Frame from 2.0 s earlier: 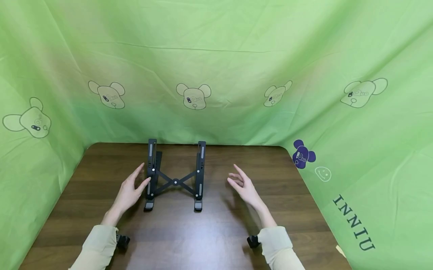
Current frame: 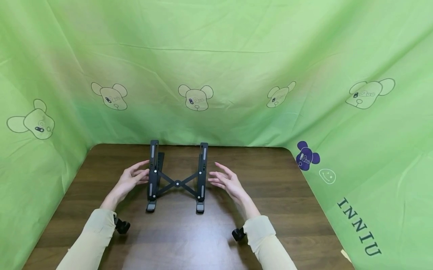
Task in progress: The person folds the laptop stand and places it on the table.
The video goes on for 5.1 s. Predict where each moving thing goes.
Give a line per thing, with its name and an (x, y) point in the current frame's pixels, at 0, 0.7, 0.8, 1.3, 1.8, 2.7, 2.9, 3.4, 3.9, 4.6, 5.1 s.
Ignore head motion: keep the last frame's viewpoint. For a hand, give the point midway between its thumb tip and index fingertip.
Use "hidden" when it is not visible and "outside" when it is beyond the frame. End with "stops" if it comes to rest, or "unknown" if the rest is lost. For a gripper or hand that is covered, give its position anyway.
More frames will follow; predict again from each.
black folding laptop stand: (178, 182) (178, 182) (178, 182) (178, 182) (179, 182) (182, 182) (183, 182) (184, 183) (186, 181) (187, 180) (189, 179)
left hand: (160, 165) (161, 165) (161, 165) (163, 166) (165, 166) (168, 166) (168, 166) (170, 167) (172, 167) (175, 167) (177, 167)
right hand: (228, 168) (221, 168) (220, 169) (218, 168) (218, 169) (220, 170) stops

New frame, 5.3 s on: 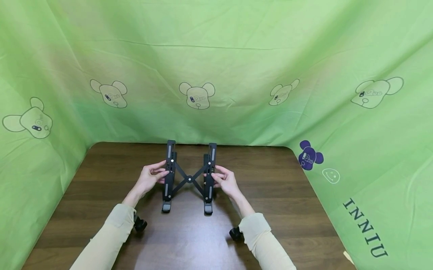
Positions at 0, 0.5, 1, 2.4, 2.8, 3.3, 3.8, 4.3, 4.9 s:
black folding laptop stand: (189, 178) (191, 178) (192, 177) (196, 175) (197, 175) (199, 174) (201, 174) stops
left hand: (179, 166) (182, 167) (183, 168) (191, 168) (193, 168) (197, 169) (199, 169) (202, 169) (205, 169)

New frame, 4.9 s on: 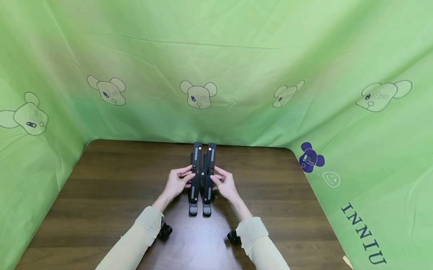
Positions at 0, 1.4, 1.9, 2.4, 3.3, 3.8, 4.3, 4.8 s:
left hand: (205, 170) (209, 170) (211, 170) (211, 170) (207, 181) (208, 195) (208, 202) (209, 200)
right hand: (223, 172) (224, 172) (223, 172) (223, 172) (229, 163) (231, 157) (230, 149) (229, 142)

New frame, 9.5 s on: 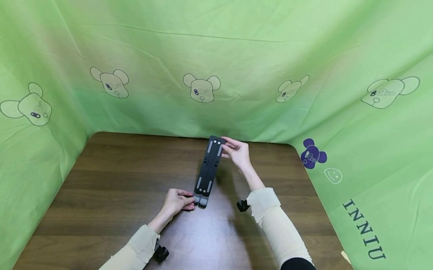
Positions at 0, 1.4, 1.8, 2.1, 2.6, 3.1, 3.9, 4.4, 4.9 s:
left hand: (205, 198) (201, 194) (201, 192) (199, 191) (198, 188) (196, 186) (191, 181) (193, 185) (193, 185)
right hand: (233, 141) (237, 143) (239, 144) (239, 145) (241, 146) (241, 147) stops

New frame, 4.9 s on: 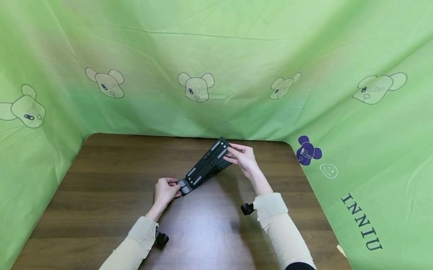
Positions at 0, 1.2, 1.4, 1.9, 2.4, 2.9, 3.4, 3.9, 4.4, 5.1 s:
left hand: (190, 184) (188, 176) (188, 175) (186, 171) (186, 169) (186, 167) (186, 163) (186, 162) (185, 164) (188, 171)
right hand: (239, 146) (239, 151) (238, 150) (237, 151) (239, 151) (238, 150) (237, 152) (237, 152) (247, 155) (243, 169)

